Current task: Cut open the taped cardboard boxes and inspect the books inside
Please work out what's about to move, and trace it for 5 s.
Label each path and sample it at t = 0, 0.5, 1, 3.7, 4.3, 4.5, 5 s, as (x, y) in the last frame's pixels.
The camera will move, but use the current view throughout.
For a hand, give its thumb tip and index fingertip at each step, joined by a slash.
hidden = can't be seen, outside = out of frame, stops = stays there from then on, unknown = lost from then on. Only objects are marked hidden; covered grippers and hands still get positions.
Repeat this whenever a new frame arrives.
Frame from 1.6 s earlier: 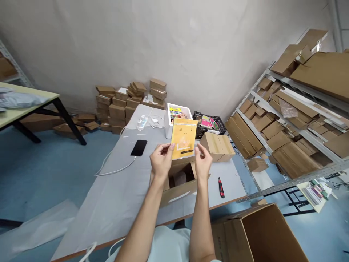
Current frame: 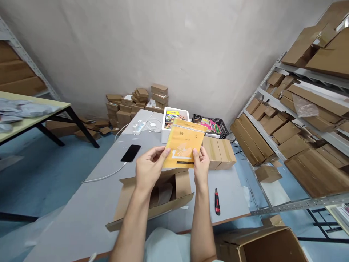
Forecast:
yellow booklet: (184, 146) (187, 140) (177, 148) (155, 150) (171, 171) (173, 178) (180, 196)
left hand: (172, 148)/(168, 149) (185, 154)/(187, 154) (160, 148)/(158, 151) (154, 152)/(162, 160) (150, 159)/(151, 161) (159, 169)/(159, 163) (171, 177)/(171, 174)
right hand: (195, 148)/(193, 143) (186, 144)/(182, 146) (183, 144)/(179, 148) (143, 159)/(138, 159) (184, 162)/(181, 163) (187, 167)/(188, 163) (193, 182)/(194, 176)

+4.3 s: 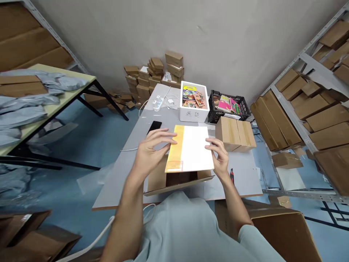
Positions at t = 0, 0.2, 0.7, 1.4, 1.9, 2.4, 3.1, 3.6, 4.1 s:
yellow booklet: (189, 148) (192, 155) (198, 171) (195, 99) stops
open cardboard box: (176, 178) (176, 178) (176, 178) (176, 178) (188, 174) outside hidden hidden hidden
left hand: (173, 142)/(175, 144) (182, 152)/(181, 145) (194, 161)/(193, 156) (142, 125)/(137, 120) (154, 180)/(158, 181) outside/(132, 244) unknown
right hand: (208, 148)/(205, 148) (210, 152)/(210, 147) (215, 167)/(214, 159) (216, 134)/(215, 133) (213, 162)/(209, 163) (208, 192)/(205, 191) outside outside outside

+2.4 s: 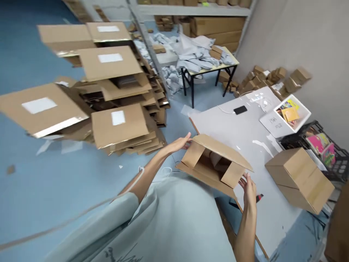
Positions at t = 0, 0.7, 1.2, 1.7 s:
open cardboard box: (214, 164) (26, 157) (54, 115) (50, 108)
left hand: (193, 132)/(196, 143) (41, 169)/(66, 164) (40, 137)/(54, 133) unknown
right hand: (247, 172)/(239, 171) (131, 143)/(142, 144) (112, 114)/(120, 116) (115, 124)/(122, 122)

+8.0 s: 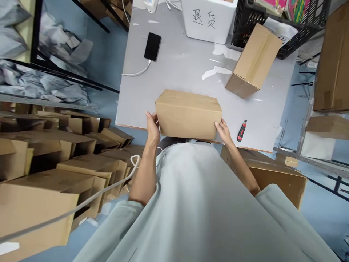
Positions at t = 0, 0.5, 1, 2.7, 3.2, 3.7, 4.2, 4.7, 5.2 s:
taped cardboard box with white label: (189, 114) (189, 111) (188, 110) (188, 100) (187, 107) (187, 107) (181, 106) (183, 106) (203, 102)
right hand: (214, 123)/(212, 120) (216, 113)/(211, 117) (211, 128)/(212, 122) (213, 121)/(213, 116) (210, 116)/(213, 111) (211, 125)/(209, 120) (212, 114)/(212, 110) (213, 107)/(211, 110) (236, 110)/(232, 119)

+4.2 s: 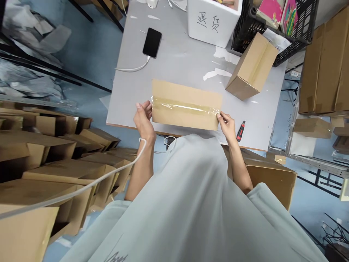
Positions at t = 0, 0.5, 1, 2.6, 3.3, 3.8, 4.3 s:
taped cardboard box with white label: (187, 106) (187, 106) (208, 102) (192, 105) (184, 105) stops
taped cardboard box: (251, 66) (251, 66) (251, 66) (251, 66) (251, 66) (261, 71) (269, 76)
left hand: (135, 101)/(151, 101) (161, 108)/(161, 103) (224, 118)/(224, 103) (163, 107)/(164, 113) (226, 84)/(218, 69) unknown
right hand: (218, 114)/(216, 110) (217, 107)/(214, 110) (237, 111)/(233, 119) (178, 128)/(189, 106) unknown

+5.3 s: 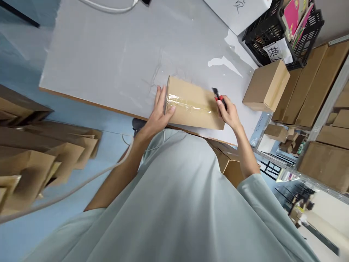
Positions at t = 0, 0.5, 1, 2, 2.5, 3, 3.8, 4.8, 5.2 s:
taped cardboard box with white label: (194, 104) (193, 103) (191, 103) (196, 104) (181, 101) (219, 104) (220, 111) (222, 112) (223, 113)
red and black utility knife: (220, 100) (180, 102) (180, 102) (238, 118) (221, 119) (253, 108) (247, 113) (211, 117) (213, 120)
left hand: (177, 107)/(167, 87) (170, 104)/(172, 95) (173, 107)/(175, 90) (178, 107)/(165, 88) (142, 95)/(137, 83) (197, 108)/(195, 105) (208, 103)/(208, 92) (209, 103)/(209, 94) (210, 104)/(211, 95)
right hand: (218, 100)/(214, 100) (181, 106)/(181, 102) (184, 105)/(184, 101) (235, 118)/(232, 116) (220, 111)/(214, 110) (249, 108)/(248, 102) (241, 116)/(242, 105) (211, 126)/(215, 112) (215, 126)/(216, 115)

